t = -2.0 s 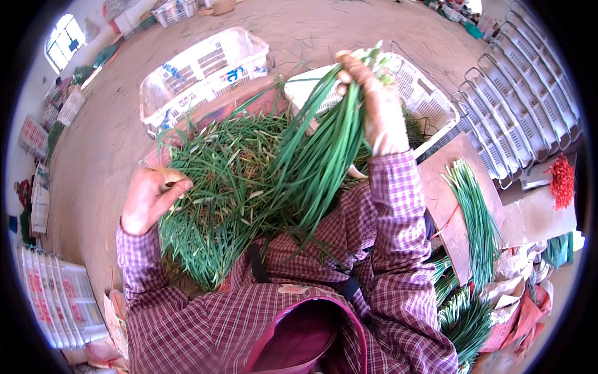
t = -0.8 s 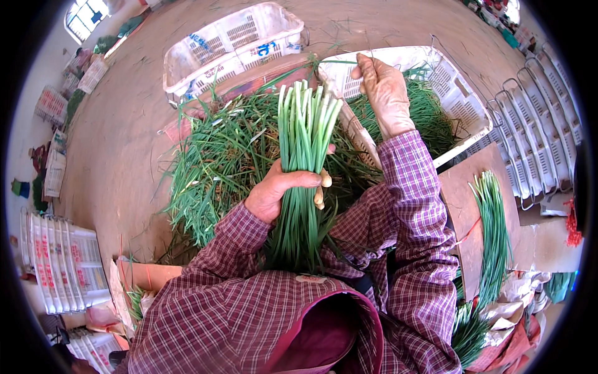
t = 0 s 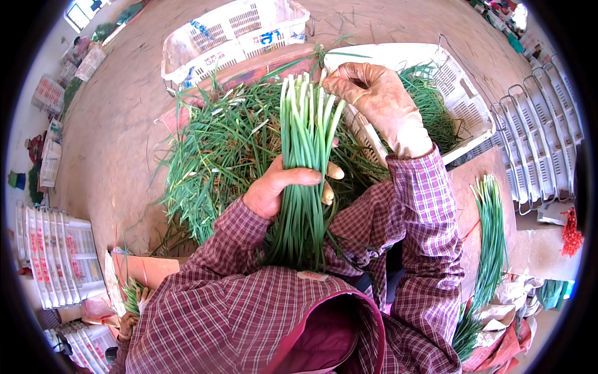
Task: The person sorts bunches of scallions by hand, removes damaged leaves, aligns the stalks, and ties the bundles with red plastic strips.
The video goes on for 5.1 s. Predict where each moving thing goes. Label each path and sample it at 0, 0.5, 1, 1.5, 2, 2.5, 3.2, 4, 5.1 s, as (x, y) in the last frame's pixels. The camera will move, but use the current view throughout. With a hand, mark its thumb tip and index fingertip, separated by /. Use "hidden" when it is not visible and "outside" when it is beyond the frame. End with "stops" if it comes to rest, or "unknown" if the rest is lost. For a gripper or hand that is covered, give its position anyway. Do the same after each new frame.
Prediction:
bunch of trimmed green scallions: (305, 164) (301, 168) (314, 168) (314, 167) (308, 169) (304, 169) (292, 163) (308, 165) (309, 167)
left hand: (316, 177)/(335, 147) (301, 161)/(326, 139) (325, 184)/(343, 156) (325, 169)/(338, 155) (308, 166)/(337, 149) (310, 161)/(326, 153) (297, 162)/(316, 142) (329, 181)/(330, 158) (321, 182)/(331, 156)
right hand: (329, 84)/(332, 83) (337, 77)/(345, 63) (357, 82)/(338, 78) (337, 106)/(336, 92) (365, 96)/(363, 88) (339, 142)/(342, 136) (379, 123)/(372, 108) (312, 104)/(318, 100) (393, 55)/(385, 56)

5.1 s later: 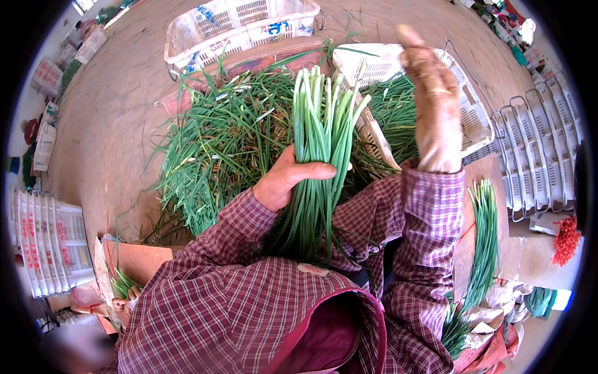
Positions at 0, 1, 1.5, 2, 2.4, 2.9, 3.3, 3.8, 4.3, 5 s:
bunch of trimmed green scallions: (318, 157) (321, 142) (281, 7) (331, 70) (514, 143) (532, 227) (488, 215) (486, 211) (484, 210) (485, 235)
left hand: (331, 172)/(340, 148) (330, 74)/(343, 80) outside (414, 145)/(436, 134) (564, 154)/(572, 140) (537, 140)/(537, 130) (484, 198)/(482, 196) (478, 197)/(477, 193) (488, 189)/(483, 187) (363, 102)/(359, 90)
right hand: (413, 55)/(405, 55) (356, 81)/(358, 24) (350, 156)/(347, 150) (373, 149)/(389, 110) (447, 123)/(527, 113) (526, 242)/(546, 229) (485, 223)/(501, 211) (483, 221)/(497, 210) (483, 219)/(496, 210) (473, 188)/(479, 178)

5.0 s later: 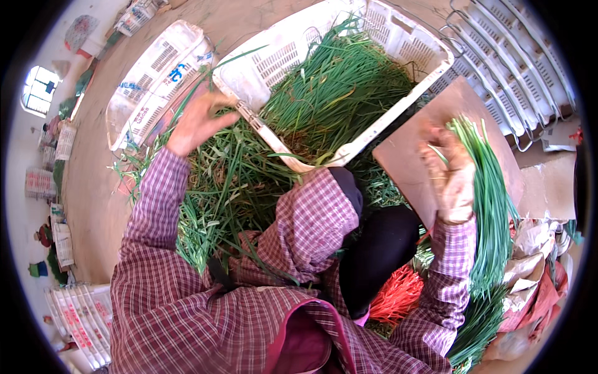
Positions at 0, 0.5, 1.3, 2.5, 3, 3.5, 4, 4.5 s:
bunch of scallions with withered leaves: hidden hidden (289, 95) (294, 80) (255, 50) (201, 83) (220, 137) (193, 130)
left hand: (237, 119)/(234, 105) (284, 111)/(277, 110) (276, 119)/(270, 116) (267, 98)/(265, 101) (213, 87)/(222, 86) (167, 177)/(177, 133) (175, 205)/(166, 190) (168, 209)/(163, 188)
right hand: (424, 150)/(430, 131) (365, 193)/(366, 181) (370, 182)/(371, 174) (369, 182)/(367, 172) (357, 165)/(357, 143) (245, 113)/(272, 85) (271, 94)/(246, 86) (173, 42)/(184, 38)

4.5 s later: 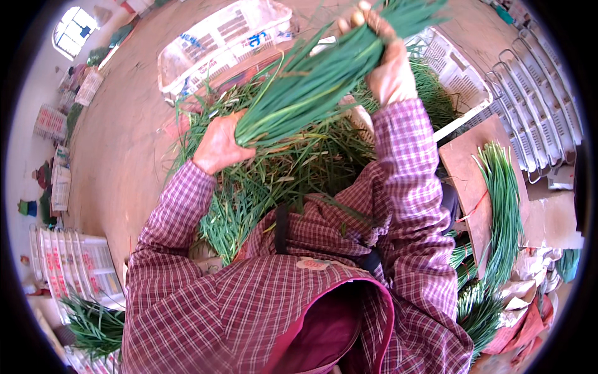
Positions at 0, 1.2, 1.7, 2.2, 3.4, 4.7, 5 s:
bunch of scallions with withered leaves: (318, 82) (249, 119) (230, 108) (242, 93) (219, 83) (234, 84) (226, 86)
left hand: (255, 148)/(257, 126) (228, 93)/(277, 96) (233, 142)/(240, 116) (223, 137)/(230, 111) (210, 116)/(214, 99) (212, 105)/(213, 85) (199, 105)/(204, 79)
right hand: (377, 10)/(359, 10) (232, 186)/(204, 176) (321, 152)/(318, 114) (306, 88)/(301, 65) (289, 110)/(300, 83) (286, 64)/(301, 68) (342, 67)/(348, 64)

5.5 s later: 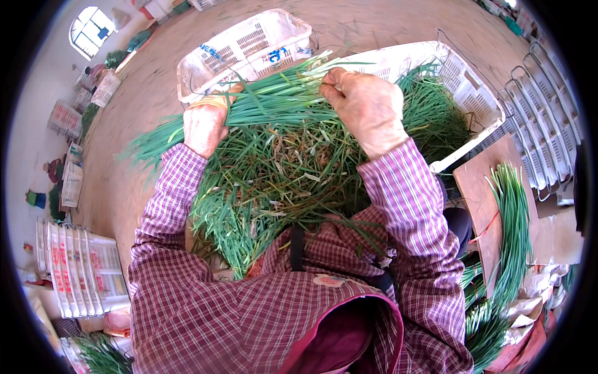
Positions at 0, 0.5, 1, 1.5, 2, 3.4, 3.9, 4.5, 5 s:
bunch of scallions with withered leaves: (250, 106) (253, 108) (224, 108) (250, 118) (245, 124) (225, 115) (264, 126) (252, 126) (240, 135)
left hand: (221, 123)/(235, 91) (222, 119)/(247, 79) (200, 114)/(210, 86) (213, 124)/(246, 86) (210, 132)/(230, 98) (233, 146)/(237, 130) (271, 164)/(273, 134) (266, 156)/(267, 136) (249, 155)/(248, 140)
right hand: (330, 91)/(339, 88) (320, 102)/(329, 94) (366, 118)/(372, 114) (309, 106)/(318, 97) (351, 112)/(355, 113) (357, 149)/(359, 138) (310, 104)/(324, 94) (274, 137)/(291, 126) (402, 140)/(380, 131)

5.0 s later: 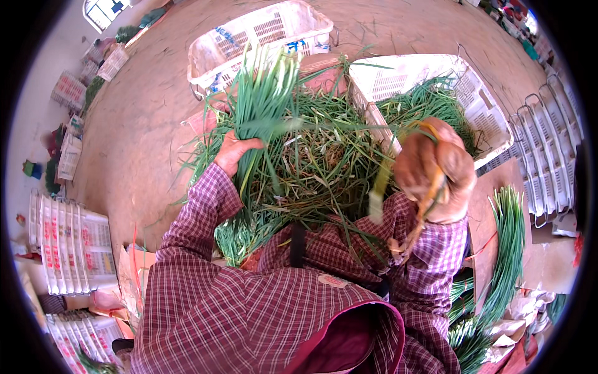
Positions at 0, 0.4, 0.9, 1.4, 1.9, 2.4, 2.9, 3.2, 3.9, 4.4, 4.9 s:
bunch of scallions with withered leaves: (256, 122) (244, 129) (272, 131) (269, 137) (259, 140) (260, 142) (260, 144) (255, 135) (269, 141) (263, 143) (276, 146)
left hand: (263, 143)/(263, 129) (250, 150)/(252, 139) (270, 165)/(279, 152) (268, 175)/(271, 148) (260, 176)/(269, 157) (257, 180)/(269, 169) (258, 179)/(272, 170) (255, 165)/(267, 169) (256, 177)/(276, 175) (257, 172)/(279, 163) (266, 181)/(296, 170)
right hand: (441, 154)/(420, 142) (356, 170)/(358, 163) (348, 85)/(353, 79) (353, 90)/(363, 82) (381, 83)/(388, 74) (419, 74)/(420, 70) (333, 106)/(332, 103) (323, 193)/(321, 186) (322, 126)/(321, 125) (337, 124)/(342, 115) (319, 110)/(331, 98)

